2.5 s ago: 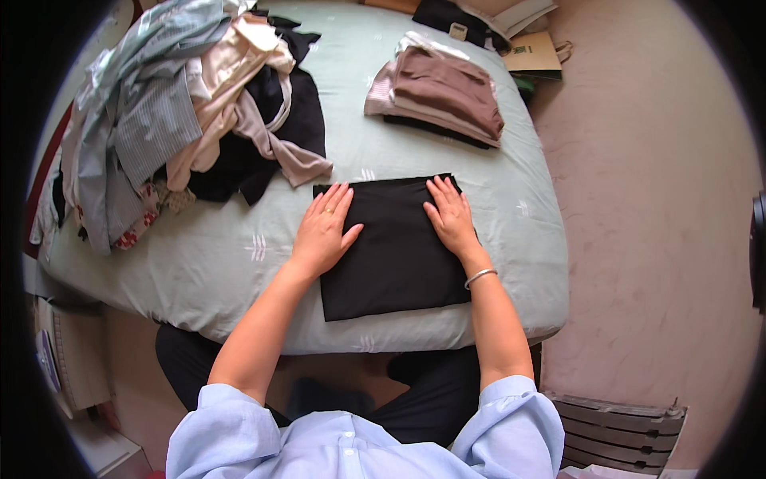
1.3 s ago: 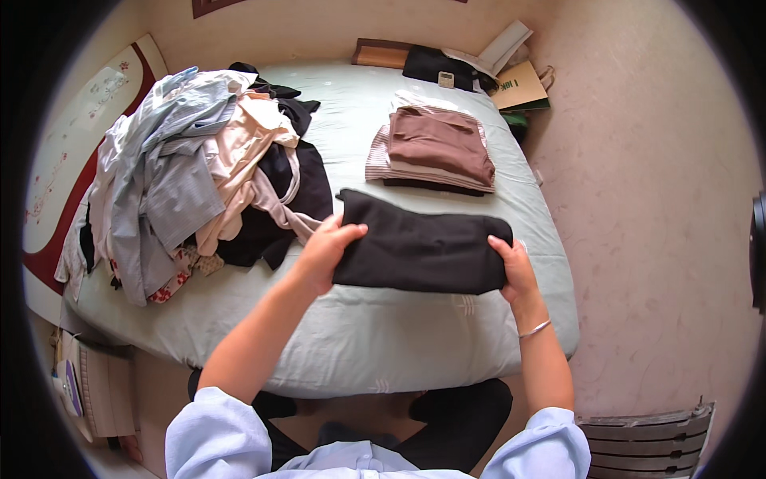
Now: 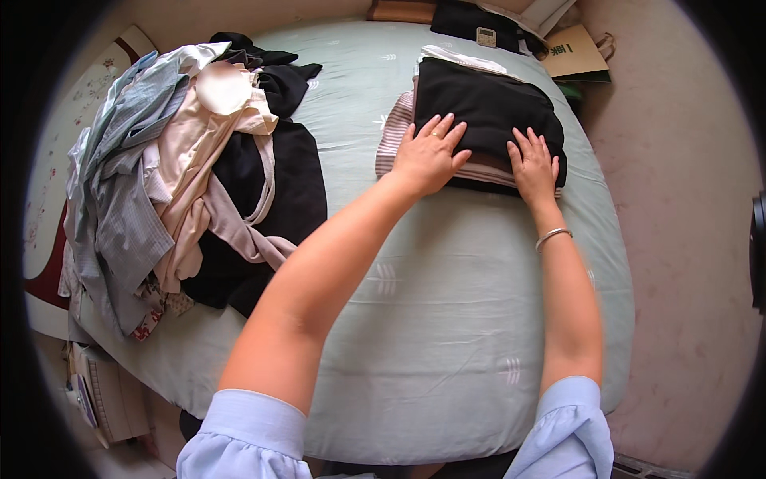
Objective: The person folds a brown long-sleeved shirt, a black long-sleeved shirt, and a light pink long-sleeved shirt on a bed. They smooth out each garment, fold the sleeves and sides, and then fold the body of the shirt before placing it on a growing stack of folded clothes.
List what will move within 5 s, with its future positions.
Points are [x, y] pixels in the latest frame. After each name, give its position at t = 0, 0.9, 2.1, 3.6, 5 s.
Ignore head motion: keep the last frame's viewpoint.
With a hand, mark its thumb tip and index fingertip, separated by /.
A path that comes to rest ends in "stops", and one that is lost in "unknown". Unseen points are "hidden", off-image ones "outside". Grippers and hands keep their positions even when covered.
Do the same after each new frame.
light pink long-sleeved shirt: [191, 162] [191, 162] [198, 176] [205, 263] [411, 390]
left hand: [467, 155]/[460, 124] [352, 196]/[339, 162] [217, 251]/[210, 230] [188, 302]/[214, 273] [362, 454]/[374, 446]
right hand: [508, 145]/[517, 129] [414, 176]/[403, 155] [247, 175]/[238, 178] [340, 383]/[337, 399] [517, 351]/[533, 328]

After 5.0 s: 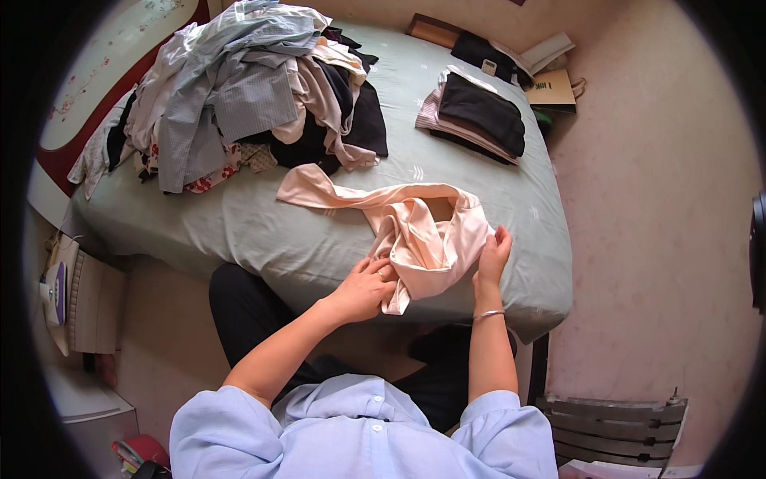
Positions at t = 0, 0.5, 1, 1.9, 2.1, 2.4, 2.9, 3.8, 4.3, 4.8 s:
light pink long-sleeved shirt: [425, 239] [414, 241] [429, 240] [417, 242] [418, 240] [422, 240] [416, 237] [485, 167] [464, 159] [472, 163]
left hand: [380, 299]/[391, 291] [395, 245]/[397, 233] [360, 221]/[357, 219] [403, 225]/[404, 218] [390, 196]/[395, 203] [416, 205]/[409, 197] [390, 209]/[395, 207] outside unknown
right hand: [488, 234]/[498, 225] [441, 228]/[447, 235] [522, 233]/[509, 219] [495, 235]/[509, 218] [520, 240]/[532, 232] [478, 233]/[480, 224] [472, 243]/[473, 246] [662, 171]/[660, 181] [725, 175]/[720, 185] [710, 143]/[705, 161]

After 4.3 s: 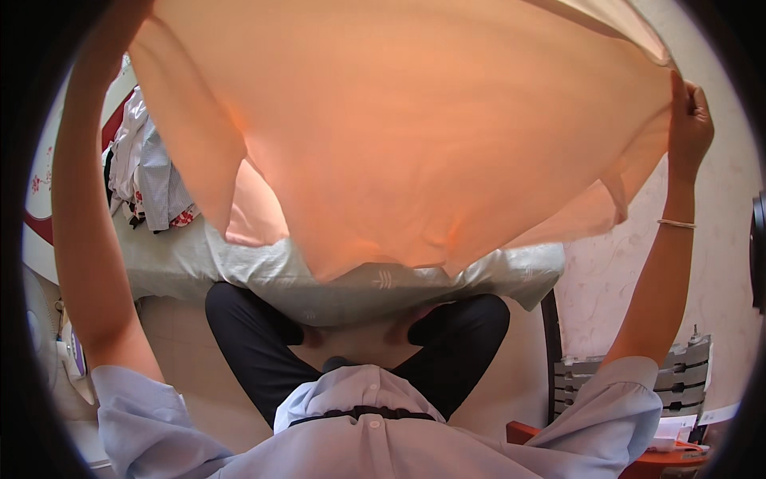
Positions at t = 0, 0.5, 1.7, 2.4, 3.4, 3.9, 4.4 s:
light pink long-sleeved shirt: [401, 138] [381, 134] [383, 200] [376, 204] [383, 211] [359, 194] [354, 182]
right hand: [672, 73]/[673, 88] [646, 47]/[650, 69] [434, 135]/[433, 134] [409, 149]/[412, 136] [339, 127]/[335, 126] [338, 126]/[331, 115] [338, 114]/[337, 117]

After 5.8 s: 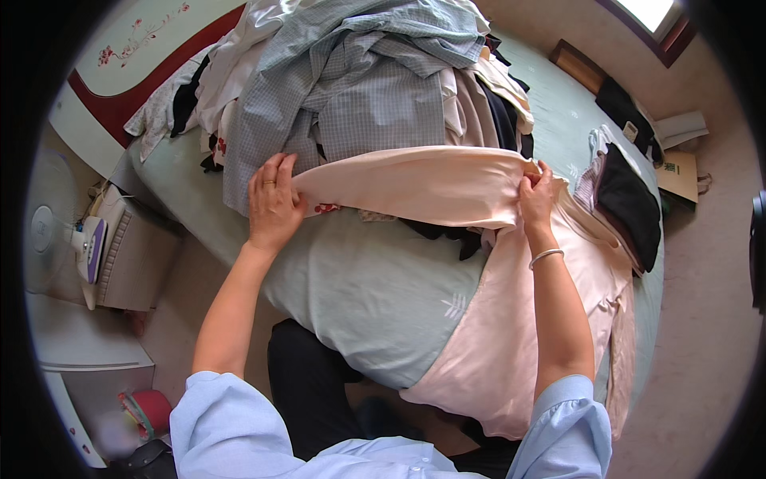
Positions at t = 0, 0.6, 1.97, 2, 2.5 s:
light pink long-sleeved shirt: [521, 293] [525, 298] [528, 278] [532, 279] [543, 292]
left hand: [295, 191]/[293, 157] [305, 210]/[299, 178] [314, 173]/[312, 143] [315, 173]/[313, 141] [309, 168]/[302, 134]
right hand: [526, 176]/[540, 161] [514, 161]/[520, 141] [426, 174]/[422, 141] [421, 175]/[417, 139] [420, 185]/[428, 142]

